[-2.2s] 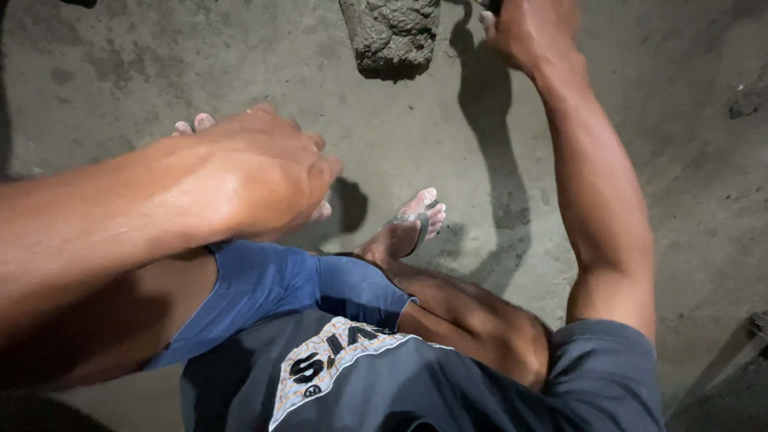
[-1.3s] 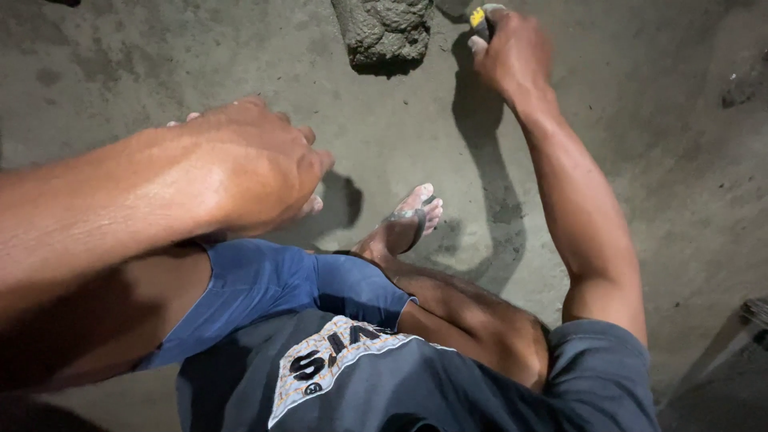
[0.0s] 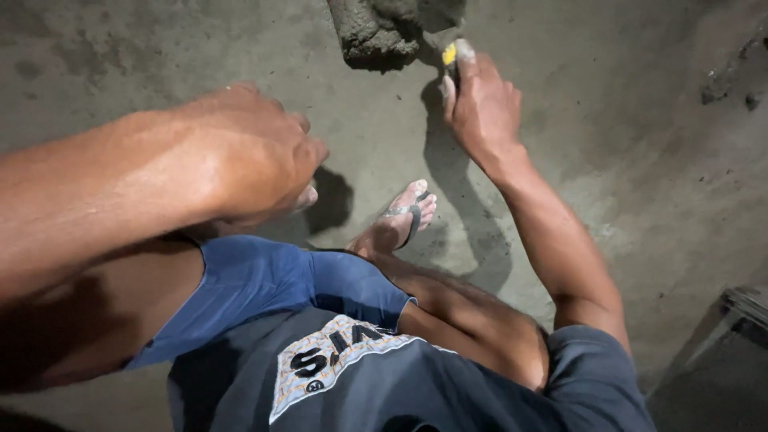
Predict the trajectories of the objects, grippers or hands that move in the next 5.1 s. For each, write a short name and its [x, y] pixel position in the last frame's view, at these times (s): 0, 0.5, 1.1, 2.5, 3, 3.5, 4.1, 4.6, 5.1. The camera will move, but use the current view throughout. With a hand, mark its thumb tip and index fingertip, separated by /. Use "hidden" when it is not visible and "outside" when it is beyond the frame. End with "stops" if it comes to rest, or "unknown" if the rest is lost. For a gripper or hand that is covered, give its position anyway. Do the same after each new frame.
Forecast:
trowel with black and yellow handle: [446, 44] [470, 22] [471, 21] [452, 41] [474, 47] [431, 78] [471, 41] [480, 83] [438, 61]
right hand: [449, 76]/[465, 47] [470, 54]/[488, 17] [466, 51]/[480, 30] [448, 82]/[459, 55] [465, 90]/[482, 54] [423, 112]/[431, 105] [455, 82]/[475, 45] [465, 114]/[471, 110] [425, 95]/[429, 87]

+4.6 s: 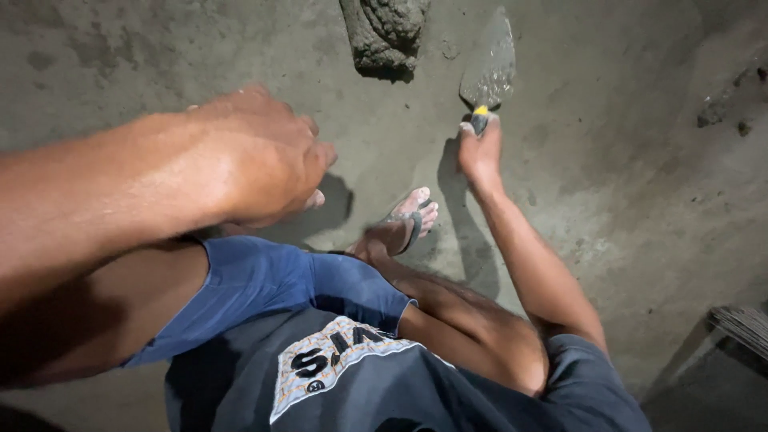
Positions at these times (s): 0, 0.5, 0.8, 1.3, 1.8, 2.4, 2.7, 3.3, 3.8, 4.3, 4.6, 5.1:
trowel with black and yellow handle: [484, 96] [446, 73] [457, 67] [501, 24] [481, 20] [503, 29] [460, 49] [464, 70] [465, 117] [461, 69] [456, 64] [411, 135]
right hand: [468, 125]/[474, 121] [431, 105]/[435, 98] [442, 108]/[459, 76] [488, 40]/[502, 20] [486, 54]/[492, 23] [499, 71]/[514, 30] [461, 85]/[471, 62] [466, 117]/[479, 72] [495, 128]/[508, 126] [497, 82]/[500, 61] [493, 81]/[517, 77] [444, 139]/[463, 148]

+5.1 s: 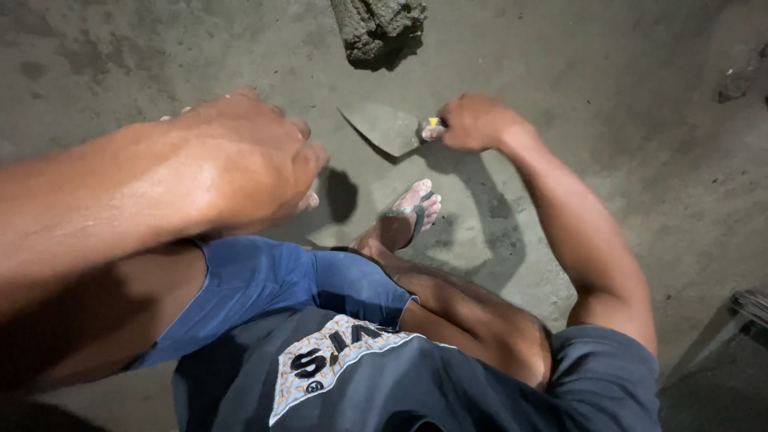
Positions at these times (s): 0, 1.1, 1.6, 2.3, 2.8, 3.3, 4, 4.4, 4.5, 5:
trowel with black and yellow handle: [406, 128] [366, 135] [377, 79] [334, 75] [381, 66] [303, 41] [415, 66] [452, 31] [468, 16] outside
lump of wet gray mortar: [378, 29] [378, 29] [386, 26] [374, 30] [369, 25] [386, 32] [356, 30] [372, 19] stops
left hand: [312, 201]/[290, 172] [311, 206]/[288, 174] [308, 206]/[281, 178] [313, 213]/[288, 187] [301, 212]/[288, 181] [326, 214]/[298, 189] [296, 202]/[248, 185] [291, 194]/[253, 135] [276, 223]/[256, 181] [287, 223]/[259, 181]
right hand: [440, 131]/[460, 139] [387, 144]/[408, 156] [405, 93]/[416, 114] [345, 76]/[345, 105] [408, 75]/[402, 100] [316, 37]/[316, 72] [454, 76]/[432, 107] unknown

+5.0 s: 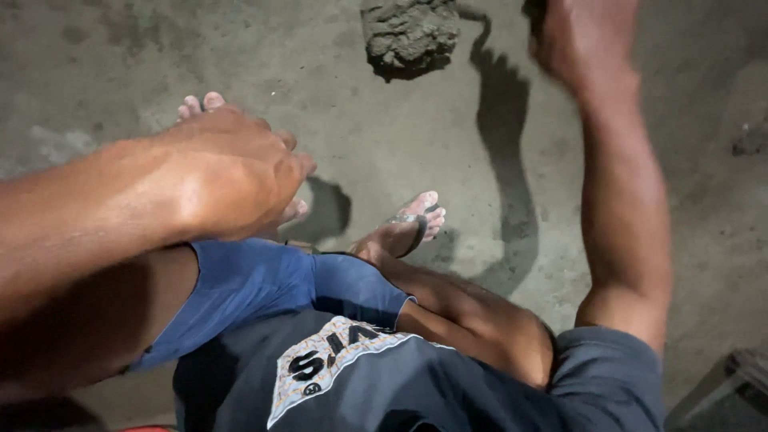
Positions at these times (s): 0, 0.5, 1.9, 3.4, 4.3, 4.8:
trowel with black and yellow handle: [535, 12] [501, 67] [525, 33] [516, 65] [468, 85] [514, 69]
lump of wet gray mortar: [410, 34] [410, 34] [410, 34] [410, 34] [393, 44] [398, 41]
left hand: [292, 212]/[271, 170] [337, 194]/[316, 162] [320, 198]/[298, 166] [315, 195]/[302, 160] [321, 195]/[294, 166] [314, 195]/[295, 166]
right hand: [563, 24]/[562, 21] [504, 112]/[513, 64] [513, 54]/[533, 38] [497, 97]/[521, 73] [453, 121]/[469, 99] [503, 93]/[512, 95]

